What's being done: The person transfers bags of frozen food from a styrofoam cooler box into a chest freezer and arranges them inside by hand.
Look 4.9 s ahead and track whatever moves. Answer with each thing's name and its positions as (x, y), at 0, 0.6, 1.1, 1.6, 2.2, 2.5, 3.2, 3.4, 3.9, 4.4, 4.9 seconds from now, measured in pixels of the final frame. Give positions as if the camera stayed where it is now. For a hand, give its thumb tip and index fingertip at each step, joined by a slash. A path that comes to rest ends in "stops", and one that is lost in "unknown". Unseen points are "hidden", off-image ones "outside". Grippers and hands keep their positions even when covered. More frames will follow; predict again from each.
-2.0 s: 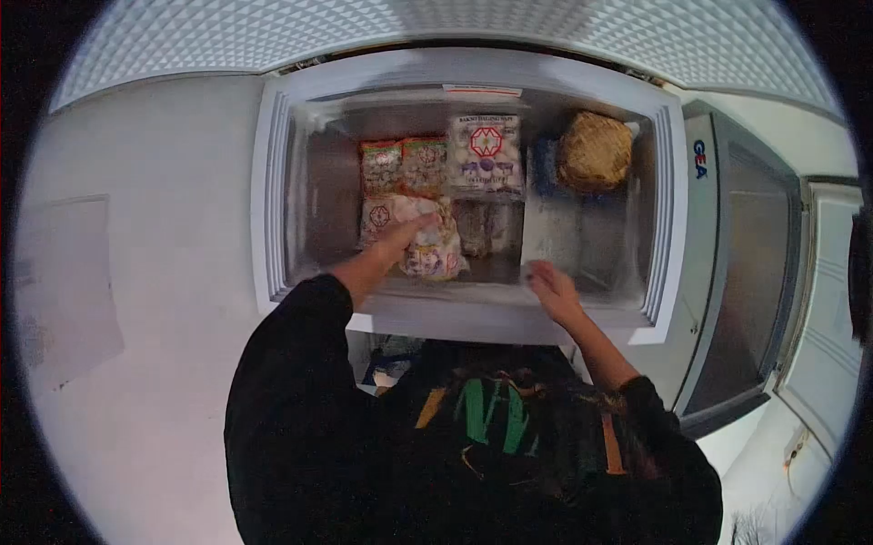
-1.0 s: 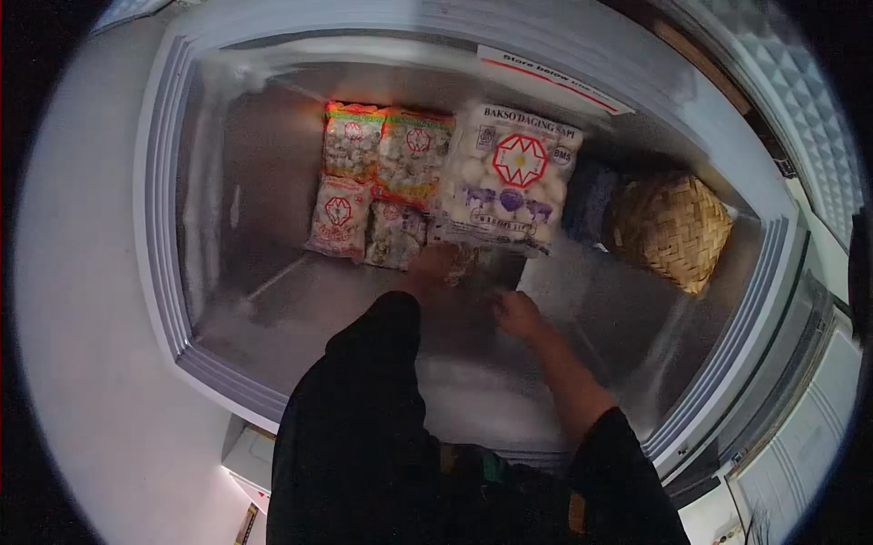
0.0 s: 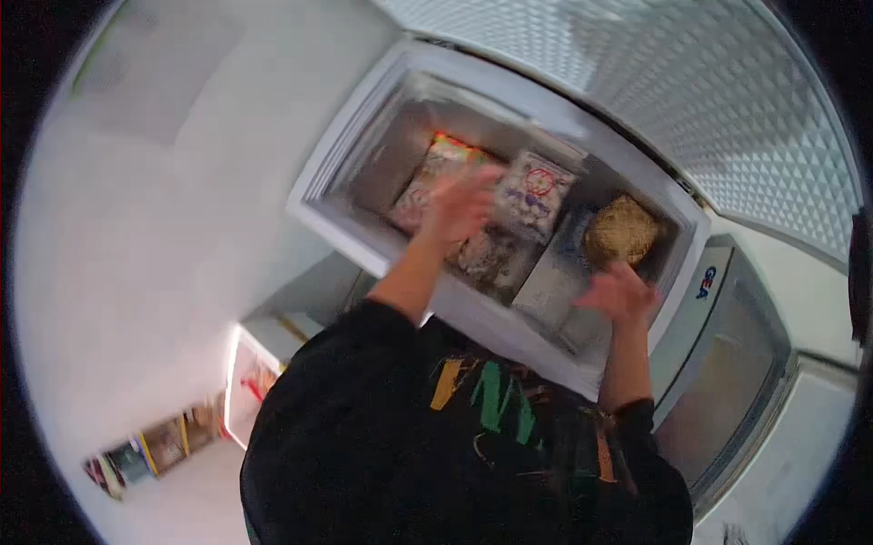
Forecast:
clear yellow-edged bag of mixed meatballs: hidden hidden (257, 415) (257, 415) (281, 398) (254, 406) (239, 453) (234, 445) (222, 387) (255, 363) (255, 357)
red-edged frozen food bag with food picture: hidden (256, 419) (269, 396) (258, 391) (261, 394) (263, 391) (259, 399) (247, 397) stops
left hand: (512, 251)/(523, 236) (385, 341)/(386, 335) (289, 411)/(282, 413) (296, 405)/(290, 398) (274, 384)/(270, 387) (256, 393)/(250, 392) (241, 458)/(239, 464) (234, 463)/(232, 463) (218, 375)/(214, 363) (259, 344)/(265, 321) (258, 340)/(271, 324)
right hand: (621, 265)/(575, 244) (486, 308)/(484, 286) (276, 409)/(271, 403) (288, 406)/(282, 409) (302, 403)/(301, 397) (302, 403)/(301, 398) (301, 417)/(286, 407) (277, 437)/(257, 404) (253, 391)/(253, 366) (279, 373)/(293, 354) (285, 361)/(295, 342)

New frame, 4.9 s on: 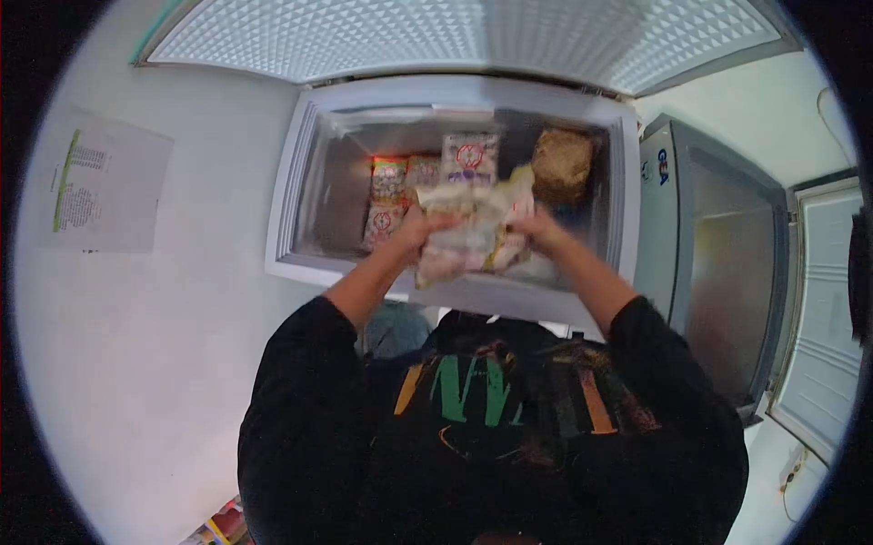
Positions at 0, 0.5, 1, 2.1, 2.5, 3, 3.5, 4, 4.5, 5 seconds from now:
clear yellow-edged bag of mixed meatballs: (471, 229) (410, 177) (397, 199) (422, 233) (419, 226) (412, 237) (412, 237) hidden hidden hidden
left hand: (457, 219)/(456, 207) (389, 167)/(399, 165) (394, 198)/(376, 182) (417, 239)/(431, 225) (412, 233)/(430, 221) (396, 160)/(410, 118) (483, 218)/(481, 217) (383, 325)/(398, 336) (290, 541)/(260, 517) (346, 491)/(346, 490)
right hand: (507, 224)/(502, 205) (447, 173)/(459, 156) (486, 224)/(496, 206) (513, 221)/(511, 220) (509, 243)/(506, 241) (561, 185)/(519, 171) (541, 225)/(531, 223) (492, 209)/(513, 207) (396, 308)/(404, 308) (362, 419)/(359, 413)

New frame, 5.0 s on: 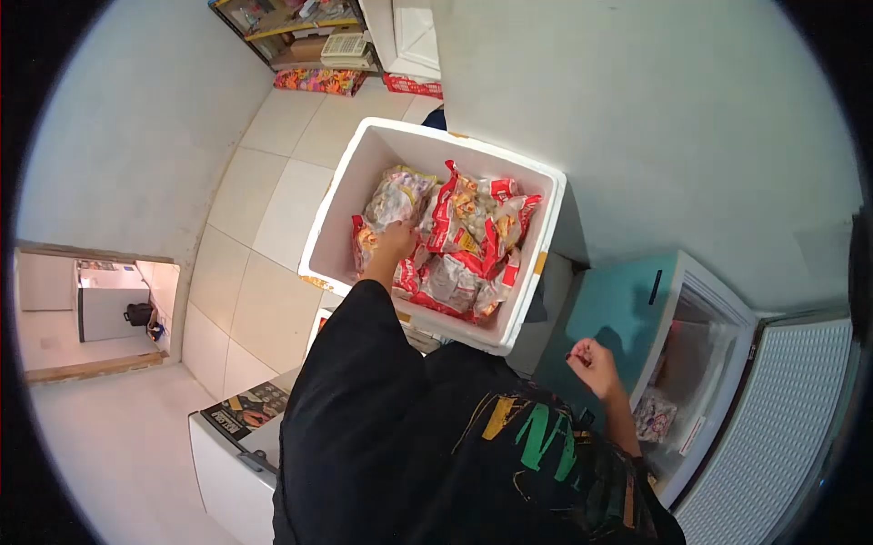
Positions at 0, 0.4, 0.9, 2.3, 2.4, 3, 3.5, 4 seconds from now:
clear yellow-edged bag of mixed meatballs: hidden hidden hidden (402, 208) (402, 202) (431, 235) (448, 243) (452, 231)
red-edged frozen food bag with food picture: (464, 215) (464, 215) (465, 204) stops
left hand: (415, 231)/(410, 226) (420, 254)/(413, 247) (413, 252)/(409, 251) (379, 186)/(383, 197) (380, 190)/(381, 201) (436, 246)/(432, 249) (435, 242)/(429, 230) (451, 233)/(445, 223)
right hand: (571, 357)/(577, 355) (522, 302)/(528, 298) (438, 250)/(429, 236) (508, 282)/(502, 272) (508, 284)/(503, 274) (438, 221)/(436, 232) (472, 250)/(463, 228) (461, 242)/(464, 219)

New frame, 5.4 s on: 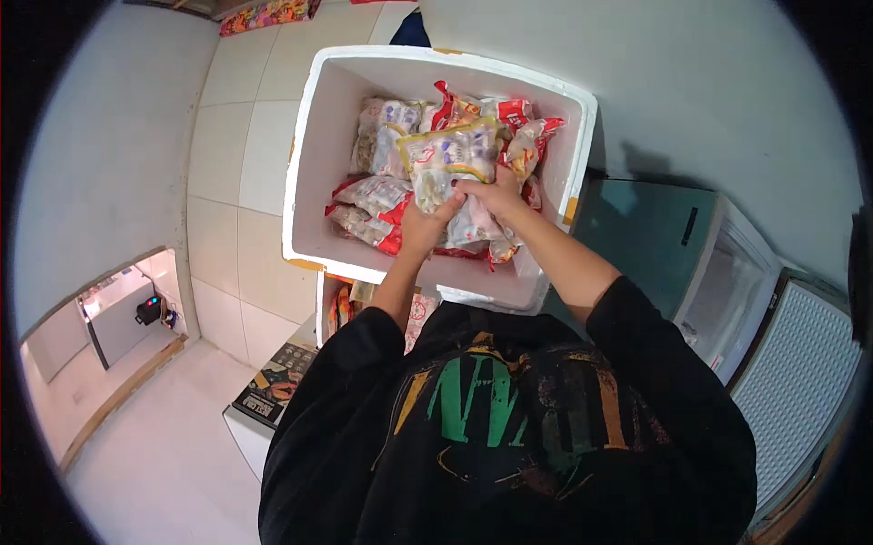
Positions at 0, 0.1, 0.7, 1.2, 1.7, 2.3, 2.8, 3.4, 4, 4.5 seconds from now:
clear yellow-edged bag of mixed meatballs: (453, 177) (448, 174) (567, 167) (716, 356) (617, 320) (568, 250) (581, 266) (583, 260) outside hidden
left hand: (459, 201)/(449, 189) (455, 199)/(445, 187) (525, 217)/(522, 166) (700, 376)/(701, 280) (629, 320)/(627, 284) (566, 235)/(575, 229) (579, 284)/(589, 295) (573, 266)/(576, 285) unknown
right hand: (458, 184)/(463, 166) (453, 182)/(458, 165) (594, 215)/(605, 185) (635, 443)/(638, 373) (570, 456)/(577, 450) (572, 455)/(578, 452) (570, 454)/(575, 450) (569, 447)/(575, 445) outside (635, 506)/(650, 477)

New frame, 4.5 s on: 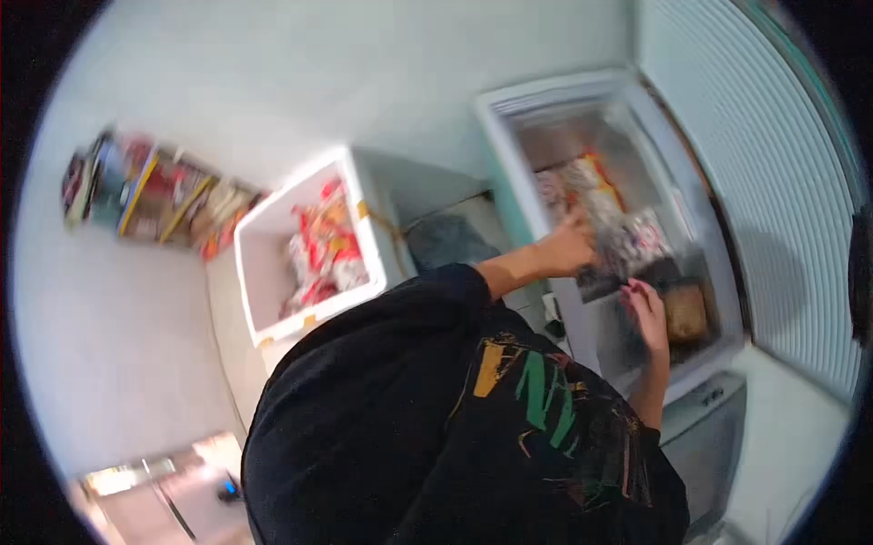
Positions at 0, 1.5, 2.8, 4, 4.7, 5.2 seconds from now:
clear yellow-edged bag of mixed meatballs: hidden (305, 240) (310, 242) (307, 245) (283, 255) (296, 243)
red-edged frozen food bag with food picture: hidden (329, 228) (300, 210) stops
left hand: (601, 275)/(604, 272) (334, 240)/(322, 244) (325, 248)/(328, 253) (312, 242)/(317, 247) (262, 266)/(269, 267) (279, 246)/(286, 253)
right hand: (634, 295)/(631, 281) (381, 222)/(373, 216) (369, 259)/(364, 252) (366, 260)/(362, 250) (305, 245)/(310, 222) (308, 241)/(313, 230)

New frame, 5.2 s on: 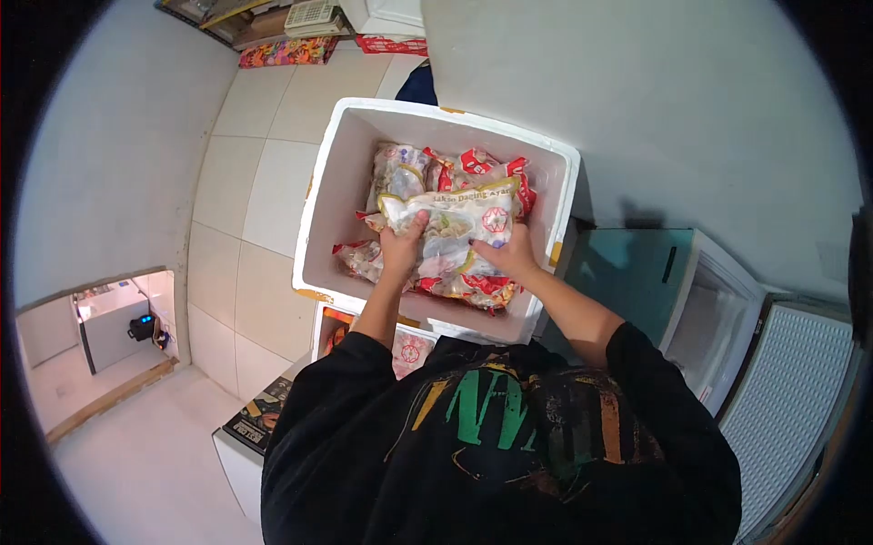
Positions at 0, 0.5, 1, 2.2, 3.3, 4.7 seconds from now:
clear yellow-edged bag of mixed meatballs: (450, 229) (464, 235) (438, 239) (450, 238) (705, 374) (677, 344)
left hand: (423, 214)/(416, 215) (433, 211)/(422, 217) (415, 217)/(417, 225) (416, 211)/(399, 225) (721, 349)/(714, 331) (682, 348)/(680, 338)
right hand: (474, 247)/(482, 229) (480, 243)/(503, 223) (461, 245)/(478, 237) (466, 233)/(471, 233) (703, 398)/(699, 386) (644, 404)/(645, 403)

